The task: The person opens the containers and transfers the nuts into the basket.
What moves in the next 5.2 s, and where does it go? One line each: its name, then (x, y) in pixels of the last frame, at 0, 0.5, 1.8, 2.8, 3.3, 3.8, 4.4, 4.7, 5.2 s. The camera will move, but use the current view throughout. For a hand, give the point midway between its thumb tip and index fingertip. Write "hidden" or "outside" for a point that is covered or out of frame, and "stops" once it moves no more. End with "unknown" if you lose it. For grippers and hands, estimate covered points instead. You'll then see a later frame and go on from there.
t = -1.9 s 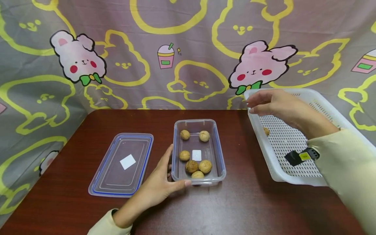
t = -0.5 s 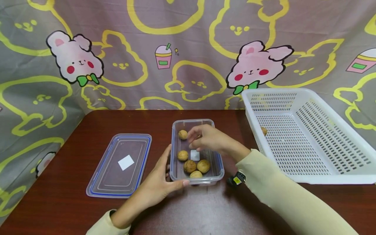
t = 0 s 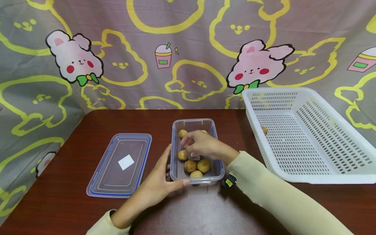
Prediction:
small tan walnut: (183, 155) (182, 156) (182, 145) (208, 123) (247, 107) (273, 107) (274, 116) (274, 120) (272, 126)
right hand: (182, 150) (180, 151) (180, 145) (206, 123) (246, 104) (273, 105) (274, 113) (272, 119) (271, 125)

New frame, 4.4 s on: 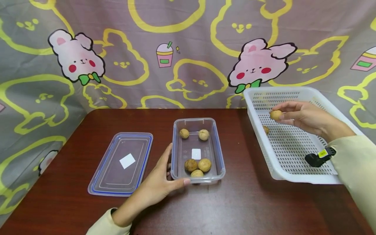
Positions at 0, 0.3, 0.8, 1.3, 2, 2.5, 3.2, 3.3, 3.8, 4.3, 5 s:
small tan walnut: (276, 115) (276, 120) (274, 125) (272, 129) stops
right hand: (275, 113) (274, 118) (272, 125) (269, 129) (270, 125) (274, 118) (255, 105) (248, 108) (217, 130) (196, 145) (186, 159)

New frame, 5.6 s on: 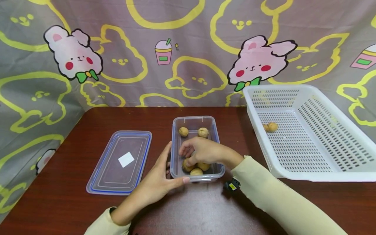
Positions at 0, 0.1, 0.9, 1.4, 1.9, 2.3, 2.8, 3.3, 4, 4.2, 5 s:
dark brown walnut: (188, 164) (188, 165) (186, 161) (186, 154) (193, 141) (215, 132) (257, 113) (281, 107) (287, 113) (286, 115) (285, 126)
right hand: (183, 162) (183, 163) (183, 164) (181, 157) (190, 141) (211, 131) (257, 111) (280, 103) (286, 110) (284, 112) (280, 124)

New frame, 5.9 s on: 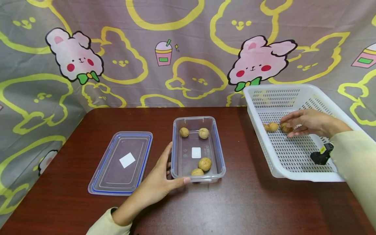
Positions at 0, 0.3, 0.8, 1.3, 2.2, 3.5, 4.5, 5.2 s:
large golden walnut: (205, 164) (205, 164) (205, 164) (205, 164) (205, 164) (199, 166) (193, 160) (198, 149)
right hand: (283, 123) (284, 120) (281, 107) (256, 105) (204, 145) (192, 164) (190, 161) (193, 147)

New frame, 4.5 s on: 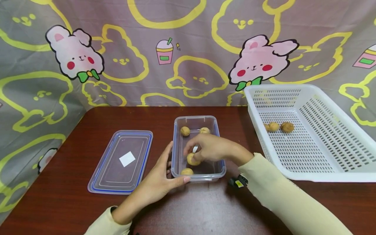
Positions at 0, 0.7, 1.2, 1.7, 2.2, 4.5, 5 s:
large golden walnut: (194, 159) (199, 148) (225, 136) (266, 113) (293, 106) (299, 129) (299, 129)
right hand: (190, 160) (194, 146) (222, 135) (266, 107) (294, 100) unknown

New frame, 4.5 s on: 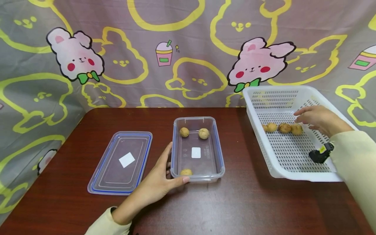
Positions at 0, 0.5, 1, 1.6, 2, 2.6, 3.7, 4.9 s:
pale yellow walnut: (186, 173) (186, 173) (186, 173) (186, 173) (186, 173) (186, 173) (181, 171) (218, 142)

